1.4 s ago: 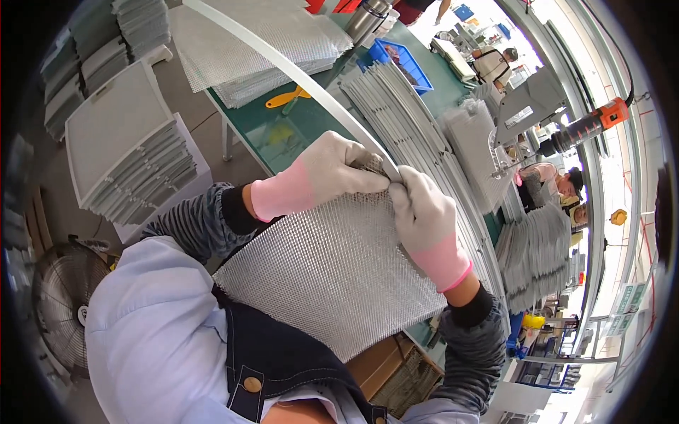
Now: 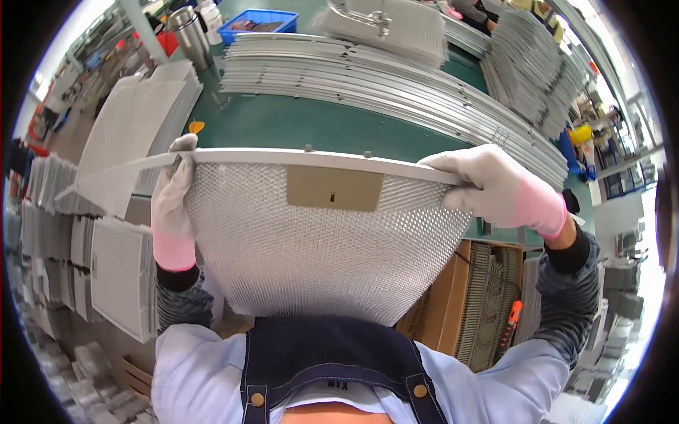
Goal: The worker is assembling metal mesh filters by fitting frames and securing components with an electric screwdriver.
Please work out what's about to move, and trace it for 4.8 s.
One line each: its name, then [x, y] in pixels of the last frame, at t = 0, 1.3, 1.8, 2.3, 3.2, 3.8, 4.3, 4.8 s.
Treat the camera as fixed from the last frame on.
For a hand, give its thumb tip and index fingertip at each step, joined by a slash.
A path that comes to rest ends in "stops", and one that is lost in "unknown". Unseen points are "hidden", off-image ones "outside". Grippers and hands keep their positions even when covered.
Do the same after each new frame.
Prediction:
silver metal mesh filter panel: [324, 235] [313, 237] [323, 219] [334, 225] [351, 221] [343, 210] [338, 216] [331, 219]
aluminium frame strip with latch: [329, 160] [348, 125] [356, 121] [345, 139] [366, 146] [355, 137] [350, 143] [339, 149]
left hand: [178, 157]/[190, 140] [235, 150]/[247, 111] [261, 276]/[260, 283] [253, 233]/[264, 230] [259, 233]/[267, 227] [254, 232]/[262, 228] [256, 228]/[265, 225] [257, 228]/[265, 228]
right hand: [447, 201]/[422, 166] [390, 150]/[381, 118] [387, 132]/[383, 117] [410, 163]/[405, 159] [449, 166]/[443, 171] [437, 158]/[433, 160] [424, 158]/[421, 152] [410, 159]/[406, 158]

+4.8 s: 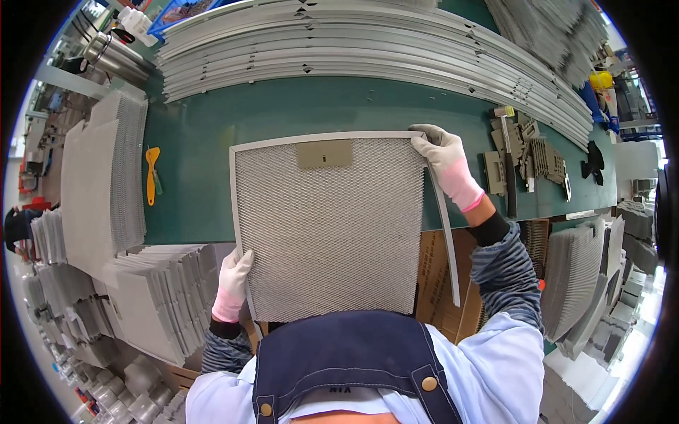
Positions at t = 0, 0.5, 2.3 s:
aluminium frame strip with latch: [324, 136] [327, 130] [145, 280]
left hand: [250, 249]/[260, 241] [247, 248]/[259, 241] [321, 288]/[328, 271]
right hand: [417, 133]/[411, 130] [414, 134]/[411, 130] [539, 242]/[495, 105]

